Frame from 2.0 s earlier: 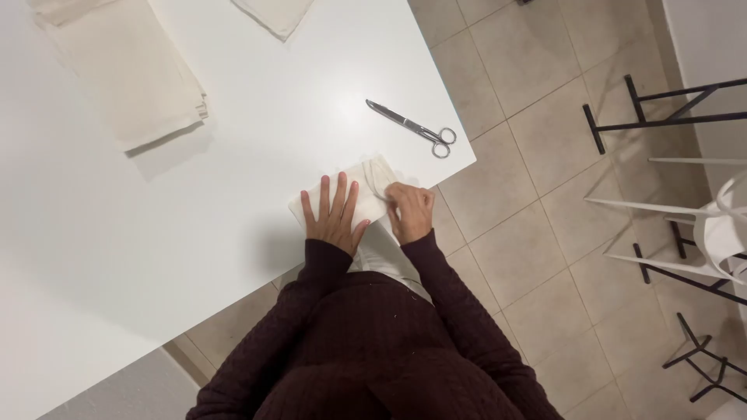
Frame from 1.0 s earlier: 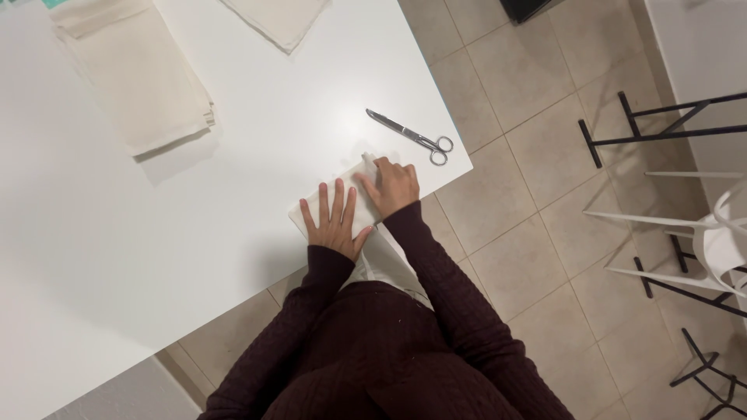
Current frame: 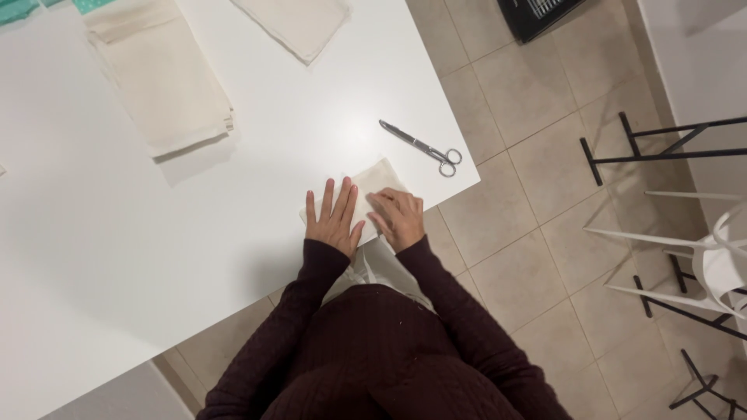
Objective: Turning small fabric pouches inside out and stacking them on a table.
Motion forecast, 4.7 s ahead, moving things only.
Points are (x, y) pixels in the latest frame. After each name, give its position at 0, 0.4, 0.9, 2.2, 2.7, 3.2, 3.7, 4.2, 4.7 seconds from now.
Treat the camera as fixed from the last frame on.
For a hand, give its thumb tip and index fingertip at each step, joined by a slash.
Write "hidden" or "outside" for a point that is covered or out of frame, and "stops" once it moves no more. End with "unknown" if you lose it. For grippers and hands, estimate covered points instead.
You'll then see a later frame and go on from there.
off-white fabric pouch: (162, 79) (162, 79) (162, 79) (560, 325) (607, 339) (469, 272) (511, 291) (519, 308) (524, 318)
left hand: (363, 221)/(356, 188) (364, 220)/(356, 186) (266, 149)/(270, 124) (510, 314)/(510, 293) (529, 329)/(542, 325) (463, 311)/(469, 308) (491, 305)/(486, 291) (473, 279)/(475, 278) (476, 283)/(482, 274)
right hand: (368, 214)/(369, 195) (372, 201)/(373, 198) (530, 248)/(559, 236) (515, 290)/(503, 301) (540, 298)/(531, 296) (420, 251)/(420, 245) (475, 268)/(471, 257) (489, 282)/(492, 283) (493, 291)/(499, 298)

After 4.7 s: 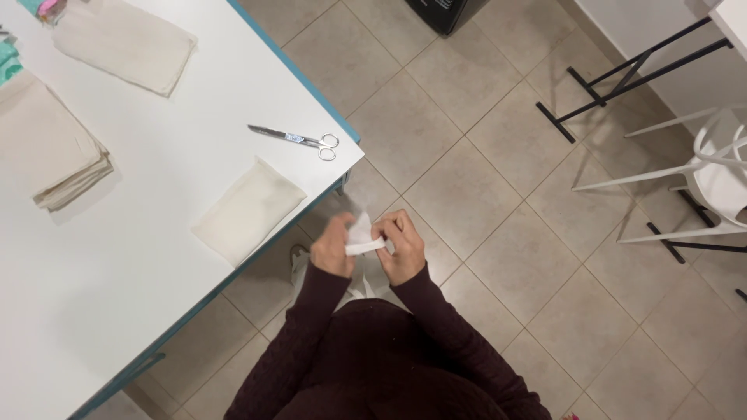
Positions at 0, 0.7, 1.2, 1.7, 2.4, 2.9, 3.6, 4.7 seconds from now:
off-white fabric pouch: (362, 236) (348, 222) (351, 222) (361, 222) (378, 240) (348, 247) (388, 258) (390, 256)
left hand: (354, 233)/(355, 223) (354, 229)/(348, 238) (333, 218)/(331, 218) (368, 240)/(357, 253) (386, 266)/(376, 263) (342, 213)/(327, 208) (378, 285)/(377, 289) (349, 247)/(373, 271)
right hand: (374, 235)/(373, 237) (365, 239)/(376, 216) (347, 266)/(353, 274) (375, 229)/(389, 237) (377, 223)/(400, 227) (351, 266)/(369, 286) (379, 233)/(384, 219) (441, 235)/(390, 268)

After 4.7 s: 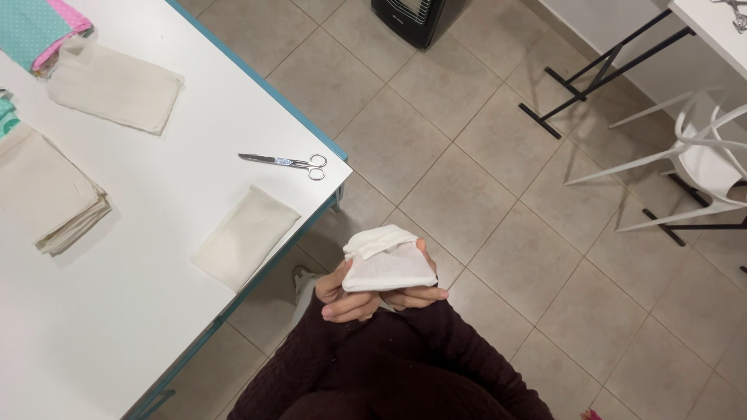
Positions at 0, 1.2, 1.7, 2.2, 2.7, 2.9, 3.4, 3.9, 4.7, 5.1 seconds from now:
off-white fabric pouch: (388, 260) (354, 235) (376, 239) (395, 238) (391, 237) (393, 236) (389, 226) (375, 225) (343, 215) (356, 209)
left hand: (345, 253)/(369, 272) (302, 219)/(322, 218) (328, 212)/(339, 217) (337, 211)/(345, 223) (335, 211)/(342, 225) (335, 209)/(342, 225) (341, 204)/(347, 219) (328, 202)/(336, 213) (377, 231)/(375, 225) (368, 227)/(372, 217)
right hand: (434, 233)/(387, 269) (391, 231)/(389, 224) (422, 211)/(428, 244) (438, 213)/(440, 243) (446, 207)/(434, 221) (449, 206)/(439, 215) (417, 242)/(427, 203) (453, 207)/(440, 212) (374, 239)/(384, 206) (401, 236)/(383, 255)

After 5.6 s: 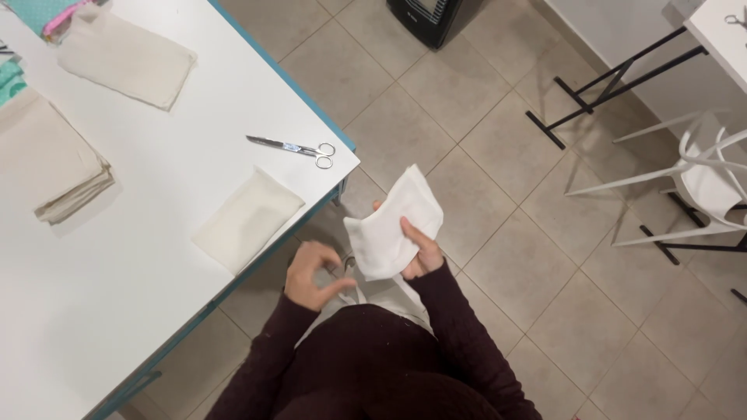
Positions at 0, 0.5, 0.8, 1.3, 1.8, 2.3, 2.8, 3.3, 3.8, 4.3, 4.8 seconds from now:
off-white fabric pouch: (393, 226) (335, 230) (260, 232) (239, 213) stops
off-white fabric pouch: (43, 153) (43, 153) (43, 153) (43, 153) (43, 153) (43, 153) (41, 141) (181, 201) (590, 256) (673, 332) (636, 350)
left hand: (360, 283)/(341, 258) (297, 239)/(301, 251) (228, 250)/(231, 261) (140, 221)/(139, 228) (115, 177)/(106, 173) (106, 183)/(99, 170) (84, 169)/(89, 167) (191, 183)/(203, 187) (368, 201)/(363, 203) (416, 201)/(421, 201) (413, 196)/(421, 197)
right hand: (404, 214)/(386, 198) (382, 209)/(379, 205) (303, 193)/(306, 193) (311, 184)/(314, 183) (300, 175)/(297, 179) (288, 177)/(284, 183) (275, 182)/(270, 191) (230, 232)/(233, 180) (466, 251)/(471, 242) (624, 352)/(661, 401) (519, 301)/(524, 307)

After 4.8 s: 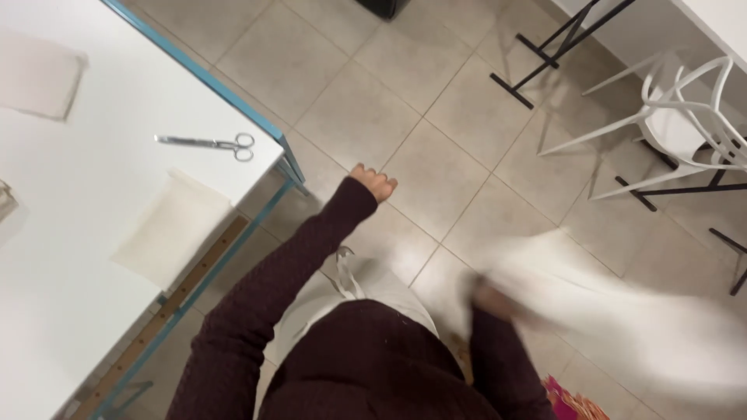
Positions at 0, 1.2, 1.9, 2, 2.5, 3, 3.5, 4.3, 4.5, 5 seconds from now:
off-white fabric pouch: (613, 309) (406, 210) (336, 216) (351, 220) (379, 236) (376, 219) (380, 219) (388, 238) (368, 243) (395, 256)
left hand: (376, 189)/(384, 188) (424, 259)/(419, 245) (348, 223)/(350, 223) (350, 222)/(353, 222) (385, 240)/(384, 233) (385, 234)/(392, 232) (396, 248)/(397, 241) (375, 235)/(367, 230) (361, 216)/(346, 223) (387, 271)/(374, 262)
right hand: (497, 277)/(503, 282) (414, 203)/(411, 191) (420, 325)/(415, 311) (415, 321)/(415, 314) (395, 258)/(400, 238) (389, 239)/(406, 209) (392, 221)/(409, 210) (404, 234)/(407, 251) (358, 260)/(372, 275) (394, 224)/(414, 239)

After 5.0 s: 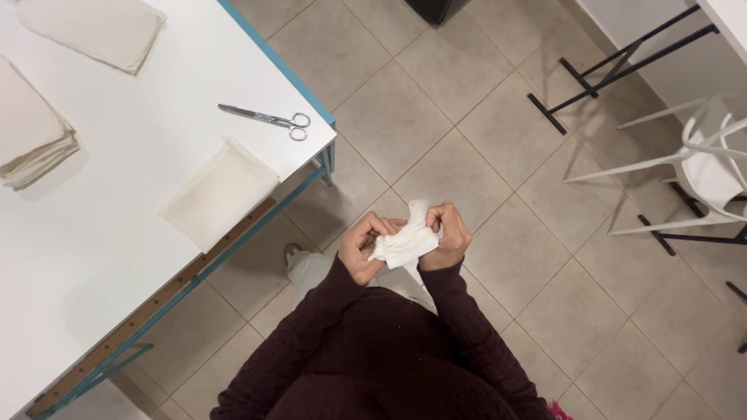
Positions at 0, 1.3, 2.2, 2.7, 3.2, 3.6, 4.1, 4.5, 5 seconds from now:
off-white fabric pouch: (406, 240) (388, 238) (401, 245) (392, 249) (394, 234) (391, 222) (388, 222) (371, 240) (366, 233)
left hand: (396, 252)/(383, 242) (350, 221)/(388, 243) (362, 236)/(400, 256) (343, 231)/(374, 242) (388, 227)/(394, 217) (354, 214)/(372, 213) (369, 214)/(368, 228) (314, 217)/(352, 229) (297, 215)/(338, 199)
right hand: (411, 208)/(429, 227) (406, 241)/(398, 225) (427, 224)/(384, 244) (436, 233)/(387, 243) (420, 236)/(389, 233) (428, 211)/(426, 201) (410, 226)/(435, 176) (434, 212)/(428, 202) (437, 214)/(433, 215)

